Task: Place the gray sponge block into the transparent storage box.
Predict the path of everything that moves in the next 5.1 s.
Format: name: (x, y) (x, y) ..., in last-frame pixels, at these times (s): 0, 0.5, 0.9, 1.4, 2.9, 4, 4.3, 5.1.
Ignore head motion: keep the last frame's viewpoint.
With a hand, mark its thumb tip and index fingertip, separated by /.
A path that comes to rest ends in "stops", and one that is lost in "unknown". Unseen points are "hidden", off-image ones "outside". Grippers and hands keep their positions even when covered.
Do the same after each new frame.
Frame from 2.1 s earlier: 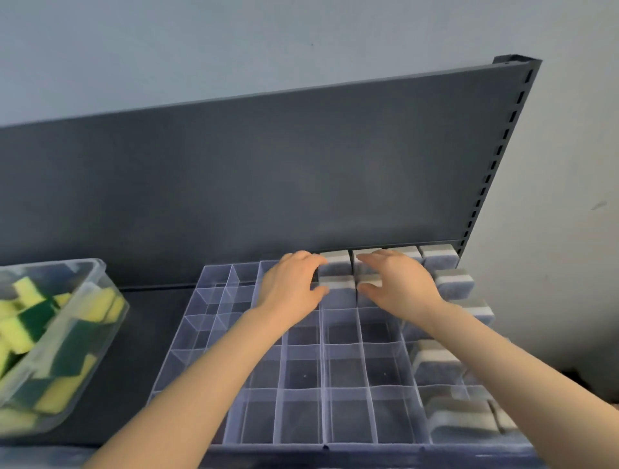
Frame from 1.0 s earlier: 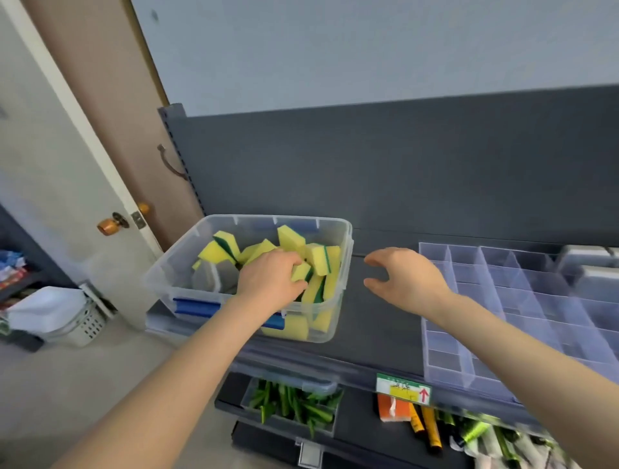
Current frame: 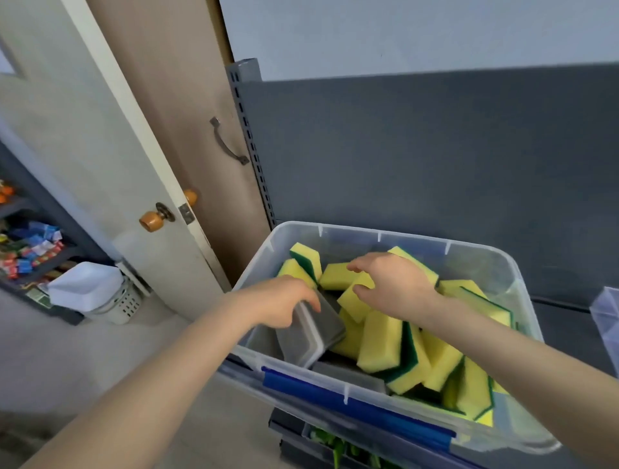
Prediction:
gray sponge block: (300, 336) (316, 264) (347, 254) (356, 260) (584, 313) outside outside outside
gray sponge block: (329, 324) (329, 324) (329, 324) (344, 325) (471, 257) outside outside outside
left hand: (278, 309)/(319, 309) (295, 260)/(310, 246) (324, 263)/(321, 236) (327, 345)/(329, 305) (473, 260)/(482, 216) outside outside outside
right hand: (353, 281)/(345, 259) (344, 249)/(339, 252) (363, 261)/(380, 255) (369, 271)/(391, 252) (581, 317)/outside outside outside outside

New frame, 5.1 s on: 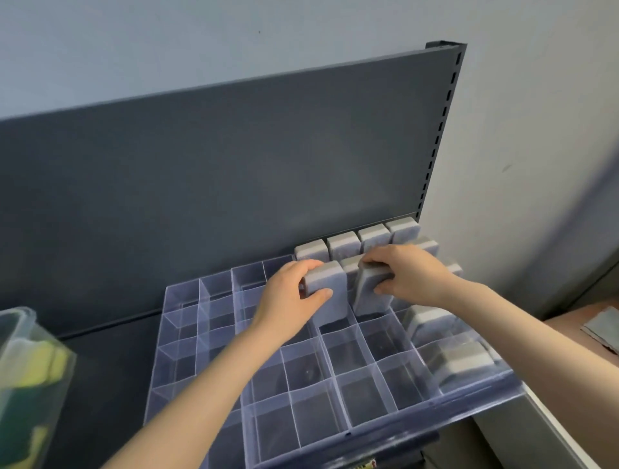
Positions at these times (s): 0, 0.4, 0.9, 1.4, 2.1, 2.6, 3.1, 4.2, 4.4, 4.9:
gray sponge block: (372, 288) (370, 294) (366, 300) (367, 300) (372, 301) stops
gray sponge block: (327, 292) (337, 296) (334, 306) stops
left hand: (329, 287)/(323, 261) (337, 294)/(336, 268) (331, 305)/(330, 281) (334, 310)/(329, 279) (56, 384)/(57, 354) outside outside outside outside outside
right hand: (380, 285)/(359, 262) (374, 288)/(354, 270) (374, 296)/(355, 282) (363, 301)/(349, 281) (158, 349)/(164, 322) outside outside outside outside outside

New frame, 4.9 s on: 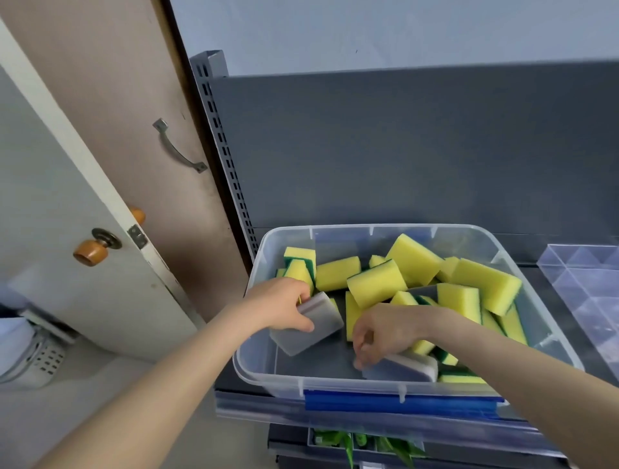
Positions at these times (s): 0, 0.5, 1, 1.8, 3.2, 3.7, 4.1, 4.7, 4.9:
gray sponge block: (308, 324) (310, 282) (332, 240) (343, 296) (526, 244) outside outside outside outside
gray sponge block: (401, 366) (373, 289) (372, 276) (384, 293) (596, 260) outside outside outside outside
left hand: (314, 325)/(301, 307) (309, 281)/(309, 254) (315, 259)/(323, 233) (340, 295)/(345, 261) (536, 245)/(534, 210) outside outside outside outside
right hand: (354, 362)/(358, 353) (364, 266)/(368, 246) (375, 246)/(371, 240) (382, 276)/(371, 251) (609, 254)/(594, 218) outside outside outside outside

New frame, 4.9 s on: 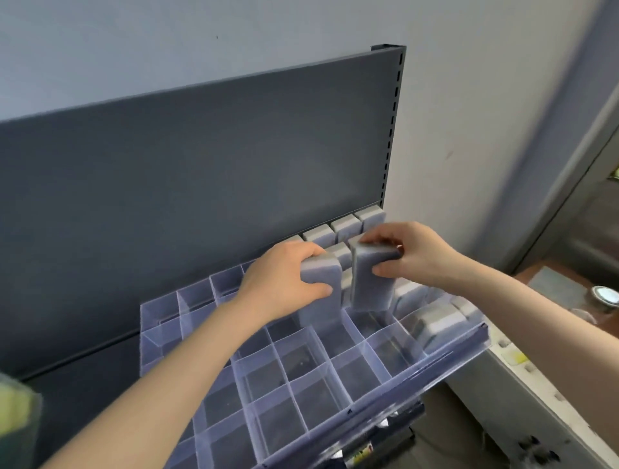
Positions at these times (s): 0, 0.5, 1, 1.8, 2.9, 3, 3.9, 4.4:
gray sponge block: (320, 289) (340, 308) (352, 317) (346, 329) (329, 341) (329, 341) hidden hidden
gray sponge block: (373, 276) (377, 296) (376, 303) (372, 313) hidden hidden hidden hidden
left hand: (330, 286)/(329, 259) (342, 308)/(330, 276) (350, 315)/(339, 289) (340, 327)/(332, 305) outside outside outside outside
right hand: (379, 270)/(356, 244) (381, 295)/(357, 271) (380, 298)/(354, 277) (380, 311)/(356, 299) (84, 417)/(73, 372) (18, 459)/(8, 409) outside outside

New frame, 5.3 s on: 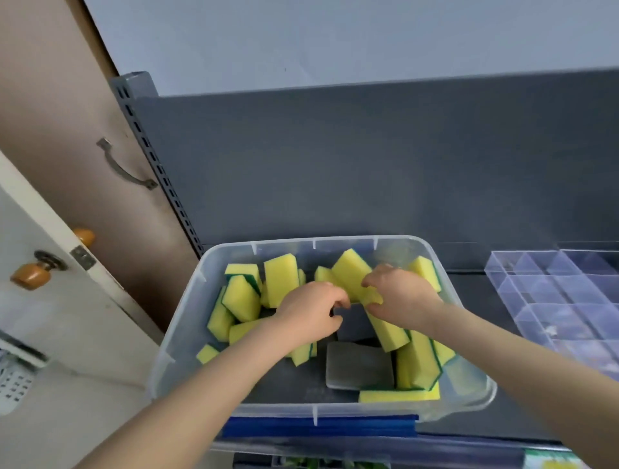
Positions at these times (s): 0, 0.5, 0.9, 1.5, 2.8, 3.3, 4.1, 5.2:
gray sponge block: (359, 366) (350, 376) (307, 291) (289, 263) (316, 265) (426, 241) outside outside
gray sponge block: (354, 323) (354, 323) (354, 323) (350, 325) (364, 293) (487, 287) outside outside
yellow-green sponge block: (352, 273) (349, 239) (338, 240) (331, 287) stops
yellow-green sponge block: (386, 324) (397, 280) (382, 283) (435, 327) stops
left hand: (341, 312)/(350, 303) (339, 385)/(328, 351) (287, 298)/(286, 278) (283, 260)/(274, 244) (319, 293)/(337, 237) (435, 238)/(406, 224) outside outside
right hand: (370, 303)/(361, 282) (390, 253)/(371, 240) (379, 256)/(358, 245) (358, 309)/(337, 301) (366, 269)/(370, 255) (505, 264)/(516, 243) outside outside

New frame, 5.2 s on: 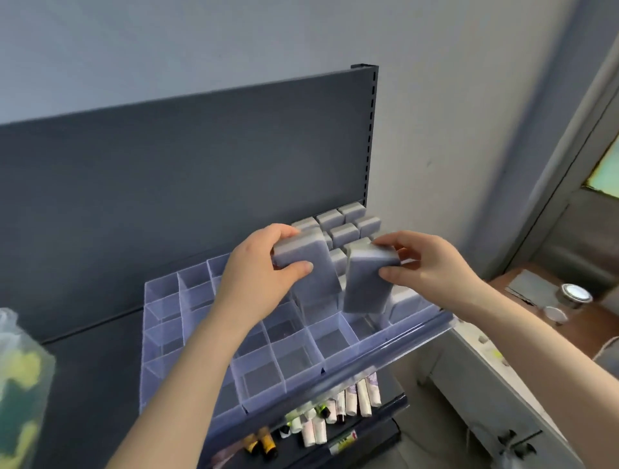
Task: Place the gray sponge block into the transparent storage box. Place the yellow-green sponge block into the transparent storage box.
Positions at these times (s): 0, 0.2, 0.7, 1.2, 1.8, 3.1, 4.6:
gray sponge block: (309, 268) (323, 288) (332, 321) (334, 325) (339, 330) hidden hidden
gray sponge block: (368, 278) (379, 286) (374, 303) (370, 312) (371, 315) hidden hidden
left hand: (308, 262)/(301, 235) (322, 284)/(315, 254) (331, 319)/(319, 290) (328, 324)/(326, 300) (336, 332)/(333, 308) outside outside
right hand: (381, 271)/(372, 245) (389, 280)/(377, 254) (382, 300)/(367, 276) (381, 303)/(360, 287) (382, 306)/(363, 297) outside outside

